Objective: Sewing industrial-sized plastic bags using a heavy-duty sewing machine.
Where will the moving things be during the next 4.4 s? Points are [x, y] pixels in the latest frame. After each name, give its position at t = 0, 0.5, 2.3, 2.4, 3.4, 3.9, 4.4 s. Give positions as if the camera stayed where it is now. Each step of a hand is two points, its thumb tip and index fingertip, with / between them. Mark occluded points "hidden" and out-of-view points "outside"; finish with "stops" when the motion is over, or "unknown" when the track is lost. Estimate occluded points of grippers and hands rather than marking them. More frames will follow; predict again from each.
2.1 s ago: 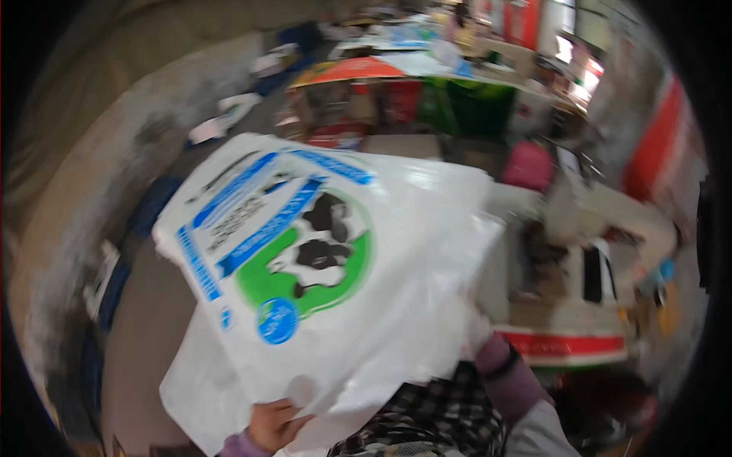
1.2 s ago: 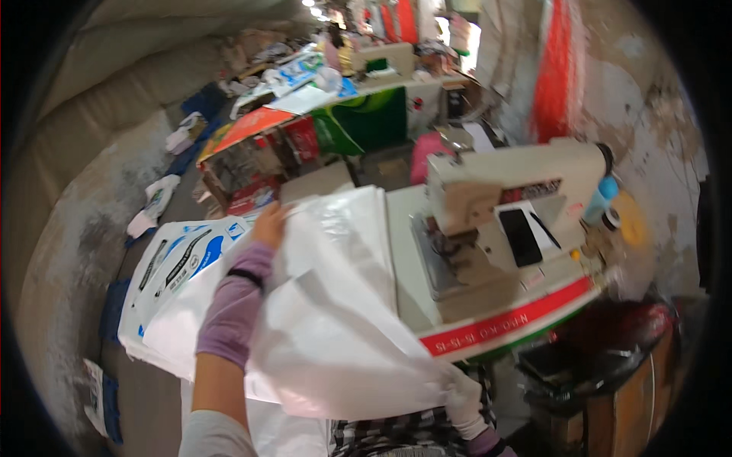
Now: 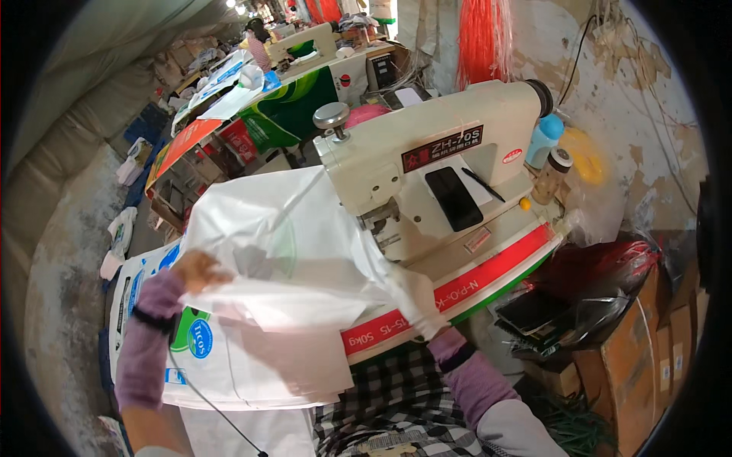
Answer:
white woven plastic bag with cow print: [274, 257] [246, 332] [235, 330] [240, 325] [238, 295] [220, 347] [145, 345]
left hand: [224, 277]/[226, 268] outside [382, 456]/[385, 450] [379, 438]/[382, 431] [174, 273]/[151, 268] [205, 258]/[202, 261] [59, 368]/[56, 365]
right hand: [390, 278]/[386, 276] [383, 336]/[369, 326] [410, 455]/[408, 450] outside/[412, 452] [368, 427]/[366, 416] [471, 449]/[459, 428] outside/[381, 451]

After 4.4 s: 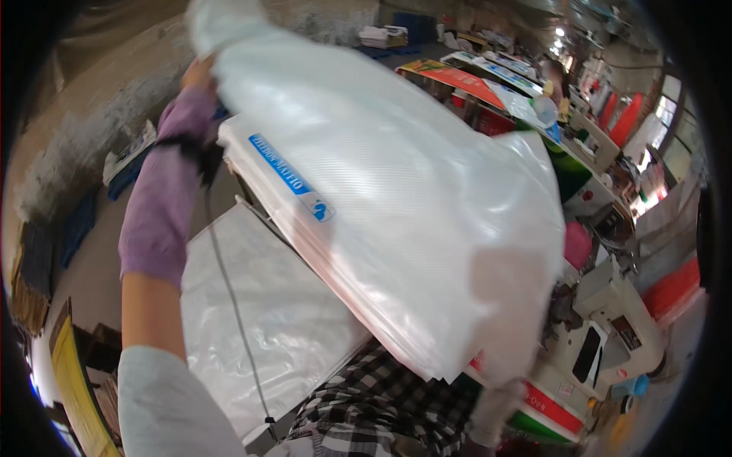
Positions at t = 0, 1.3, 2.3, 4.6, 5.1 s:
white woven plastic bag with cow print: [389, 177] [225, 300] [438, 377] stops
white woven plastic bag with cow print: [311, 206] [311, 206] [311, 206] [421, 231] [422, 232]
left hand: [216, 55]/[212, 51] [184, 412]/[188, 408] [310, 360]/[317, 342] [286, 354]/[304, 351] [226, 331]/[226, 329]
right hand: outside/[396, 440] [361, 322]/[362, 307] [348, 368]/[351, 356] [488, 291]/[495, 284] [501, 285]/[498, 275]

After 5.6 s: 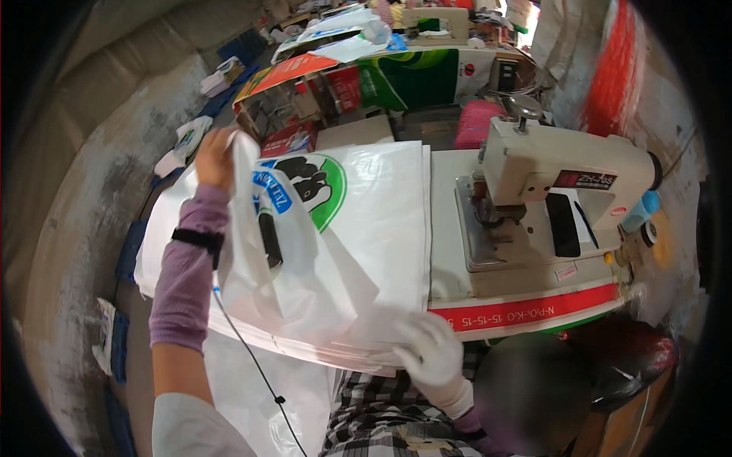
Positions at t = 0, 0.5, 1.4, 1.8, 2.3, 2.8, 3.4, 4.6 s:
white woven plastic bag with cow print: [280, 268] [231, 292] [372, 293] [367, 288] [377, 282] [371, 253] [338, 277] [381, 237]
left hand: [227, 144]/[235, 128] [80, 312]/[82, 304] [438, 198]/[449, 204] [436, 203]/[449, 204] [464, 218]/[476, 206] [424, 222]/[437, 219] outside/[389, 455] [454, 352]/[425, 326]
right hand: [400, 347]/[403, 323] [353, 311]/[344, 303] [498, 413]/[505, 404] [482, 410]/[481, 397] [473, 404]/[470, 393] [477, 370]/[476, 357] [416, 353]/[410, 336] [457, 336]/[480, 304]

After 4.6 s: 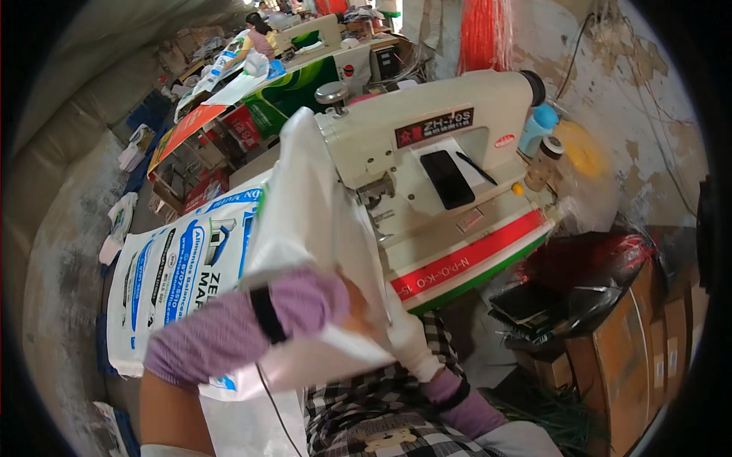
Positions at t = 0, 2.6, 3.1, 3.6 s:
white woven plastic bag with cow print: [292, 251] [277, 275] [256, 254] [220, 351]
left hand: [375, 333]/[346, 317] [137, 266]/[130, 253] [66, 195]/[68, 191] [136, 401]/[142, 388]
right hand: [382, 318]/[391, 282] [294, 332]/[303, 313] [379, 326]/[371, 311] [326, 382]/[320, 372]

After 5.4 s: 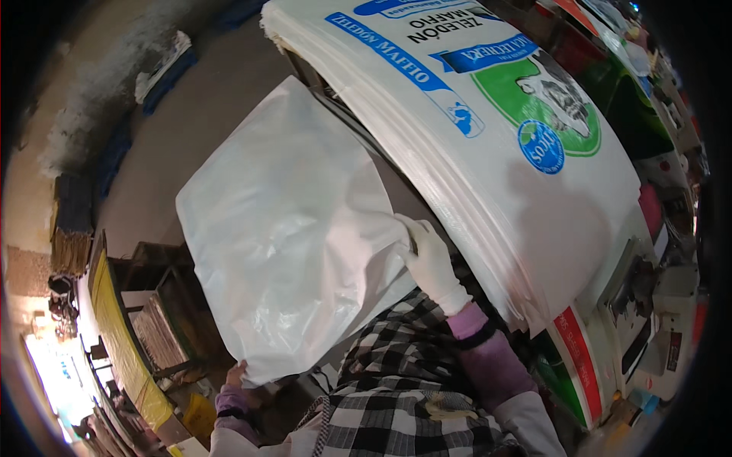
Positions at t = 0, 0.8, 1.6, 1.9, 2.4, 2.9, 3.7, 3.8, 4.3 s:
white woven plastic bag with cow print: [292, 240] [310, 214] [316, 218] [317, 216] [320, 219] [318, 213] [324, 217] stops
left hand: [244, 361]/[248, 359] [402, 208]/[419, 207] [389, 195]/[397, 198] [391, 198]/[399, 201] [396, 199]/[402, 202] [394, 192]/[398, 194] [417, 281]/[404, 278] [411, 273]/[402, 269] [392, 286]/[382, 290]
right hand: [410, 248]/[411, 219] [433, 263]/[436, 271] [418, 259]/[440, 251] [433, 252]/[437, 253] [454, 274]/[451, 281] [435, 273]/[426, 287] [418, 282]/[412, 292] [418, 282]/[413, 291] [411, 283]/[406, 292]

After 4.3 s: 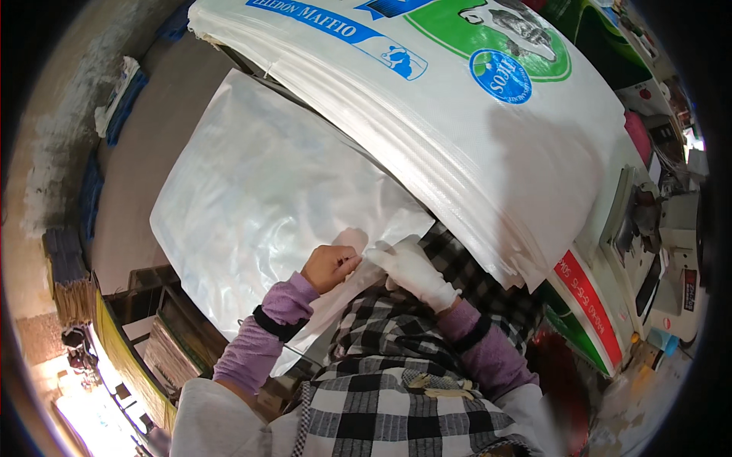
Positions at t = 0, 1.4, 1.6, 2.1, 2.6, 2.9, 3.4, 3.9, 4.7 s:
white woven plastic bag with cow print: [272, 206] [264, 225] [278, 215] [275, 216] [272, 225] [280, 210] [274, 216] [276, 221] [280, 222]
left hand: [361, 261]/[353, 267] [299, 367]/[290, 348] [303, 362]/[290, 344] [292, 363]/[286, 342] [290, 359]/[286, 343] [295, 361]/[286, 340] [303, 229]/[298, 207] [322, 350]/[323, 320] [265, 350]/[257, 351]
right hand: [379, 254]/[377, 265] [380, 218]/[374, 214] [407, 198]/[404, 202] [420, 191]/[420, 188] [412, 197]/[412, 200] [421, 195]/[427, 194] [426, 201]/[431, 187] [433, 201]/[439, 194] [424, 205]/[429, 187]

